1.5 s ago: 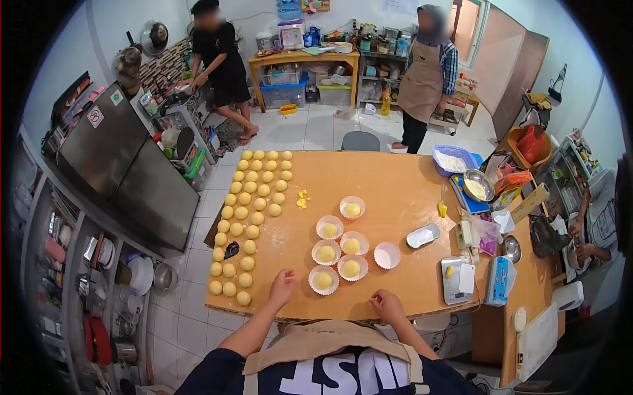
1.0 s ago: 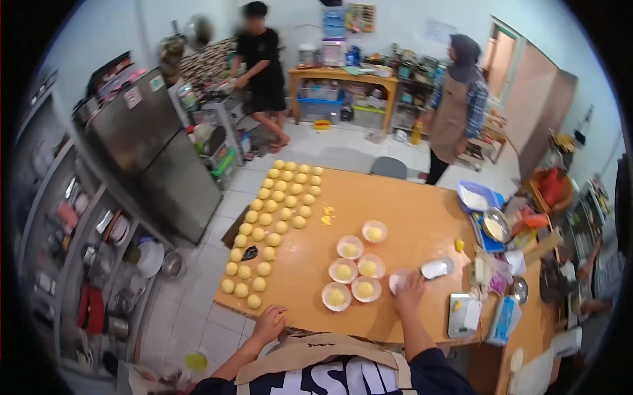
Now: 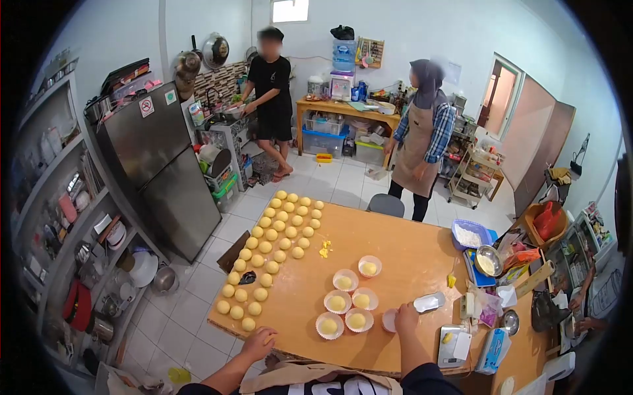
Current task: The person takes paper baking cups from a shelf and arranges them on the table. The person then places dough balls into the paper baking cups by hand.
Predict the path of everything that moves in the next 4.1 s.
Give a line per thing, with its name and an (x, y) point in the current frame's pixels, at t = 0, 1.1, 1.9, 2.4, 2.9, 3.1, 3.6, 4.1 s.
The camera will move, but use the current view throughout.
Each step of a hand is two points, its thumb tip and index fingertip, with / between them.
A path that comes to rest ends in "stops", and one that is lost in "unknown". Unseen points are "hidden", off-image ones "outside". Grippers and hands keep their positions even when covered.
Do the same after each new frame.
white paper baking cup: (392, 320) (291, 322) (291, 322) (291, 322) (291, 322) (289, 323) (292, 326) (291, 321)
yellow dough ball: (298, 253) (298, 253) (291, 264) (287, 320) stops
left hand: (275, 340)/(275, 334) (214, 334)/(214, 329) (174, 354)/(172, 351) (183, 329)/(183, 324) (182, 348)/(180, 344) (184, 353)/(183, 349) (187, 344)/(185, 340) (185, 345)/(182, 341)
right hand: (398, 313)/(401, 311) (297, 296)/(300, 285) (291, 268)/(290, 259) (289, 327)/(287, 315) (288, 313)/(291, 311) (286, 311)/(284, 318) (284, 315)/(285, 322) (297, 306)/(295, 308)

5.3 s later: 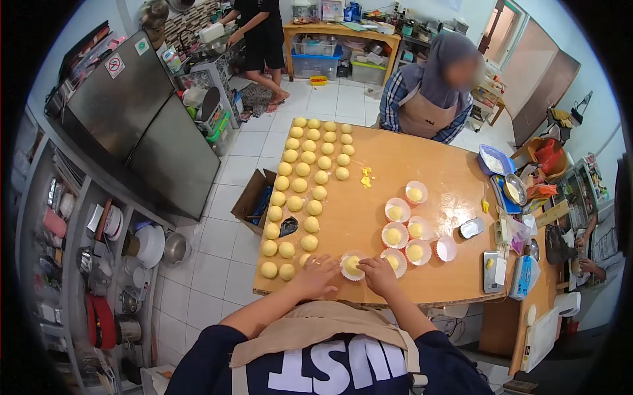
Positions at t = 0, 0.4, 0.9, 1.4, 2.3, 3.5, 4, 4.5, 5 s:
white paper baking cup: (354, 266) (355, 266) (355, 269) (356, 269) (354, 267) (352, 268) (353, 263) (412, 273) (416, 275)
yellow dough ball: (353, 265) (353, 264) (354, 267) (355, 265) (353, 266) (351, 265) (352, 263) (411, 273) (416, 274)
left hand: (334, 288)/(340, 265) (345, 290)/(350, 267) (344, 288)/(348, 266) (344, 287)/(352, 266) (344, 290)/(348, 265) (343, 286)/(347, 262) (347, 269)/(338, 259) (399, 279)/(396, 262) (386, 290)/(380, 276)
right hand: (365, 276)/(360, 267) (368, 277)/(360, 270) (367, 276)/(360, 267) (364, 280)/(360, 269) (363, 284)/(362, 278) (352, 282)/(351, 264) (362, 259)/(366, 255) (422, 273)/(419, 274) (428, 271)/(429, 273)

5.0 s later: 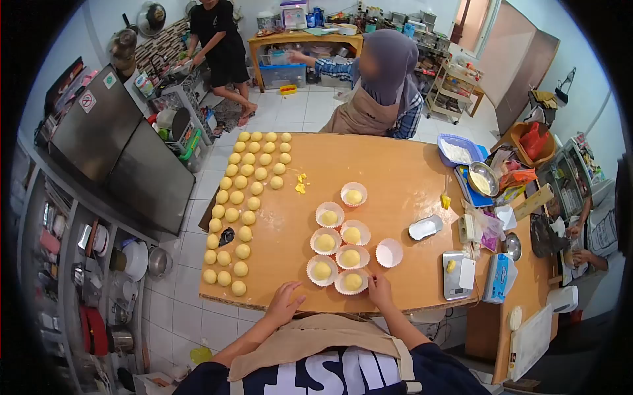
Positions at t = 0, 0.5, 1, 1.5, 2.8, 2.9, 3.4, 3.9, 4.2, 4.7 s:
paper cup with dough ball: (354, 234) (354, 234) (354, 234) (354, 234) (356, 232) (358, 227) (356, 219) stops
left hand: (304, 298)/(300, 283) (282, 305)/(274, 290) (266, 311)/(257, 296) (231, 329)/(223, 314) (227, 363)/(218, 358) (232, 356)/(223, 350) (243, 365)/(235, 363) (243, 348)/(234, 343) (245, 362)/(236, 360) (238, 346)/(231, 341)
right hand: (368, 278)/(371, 280) (365, 284)/(369, 285) (363, 283)/(366, 287) (348, 300)/(361, 289) (370, 227)/(371, 228) (373, 223)/(373, 224) (364, 231)/(370, 232) (369, 238)/(371, 238) (371, 244)/(375, 243) (361, 279)/(367, 281)

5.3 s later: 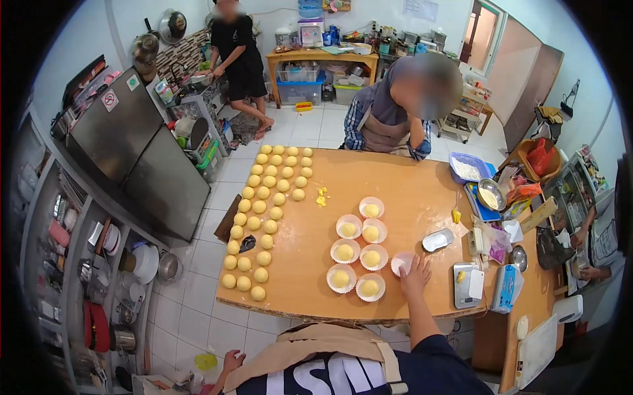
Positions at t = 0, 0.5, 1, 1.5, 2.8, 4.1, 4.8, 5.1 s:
white paper baking cup: (403, 264) (403, 264) (408, 262) (388, 266) (309, 285) (307, 290) (313, 268) (313, 268)
left hand: (246, 355)/(240, 351) (249, 354)/(242, 350) (250, 354)/(243, 351) (250, 346)/(244, 342) (275, 312)/(269, 296) (304, 307)/(297, 295) (313, 290)/(303, 272) (298, 297)/(286, 278)
right hand: (402, 269)/(417, 255) (402, 270)/(409, 259) (421, 262)/(423, 258) (399, 262)/(402, 264) (401, 282)/(401, 280) (384, 283)/(390, 276) (402, 270)/(405, 264) (409, 266)/(417, 252)

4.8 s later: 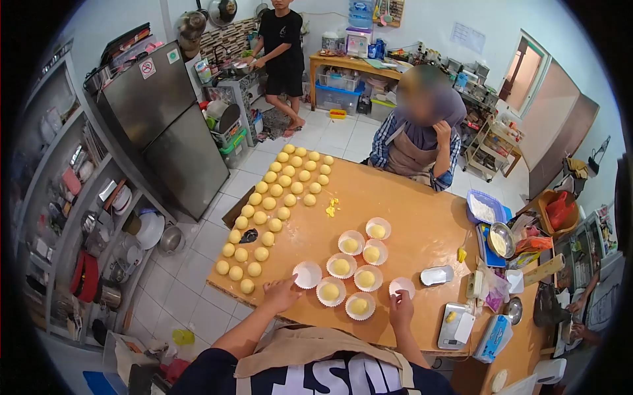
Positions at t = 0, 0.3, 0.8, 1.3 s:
left hand: (301, 296)/(295, 276) (284, 299)/(277, 279) (267, 307)/(260, 289) (245, 304)/(238, 286)
right hand: (393, 297)/(398, 292) (401, 295)/(413, 283) (397, 296)/(411, 282) (350, 264)/(357, 247)

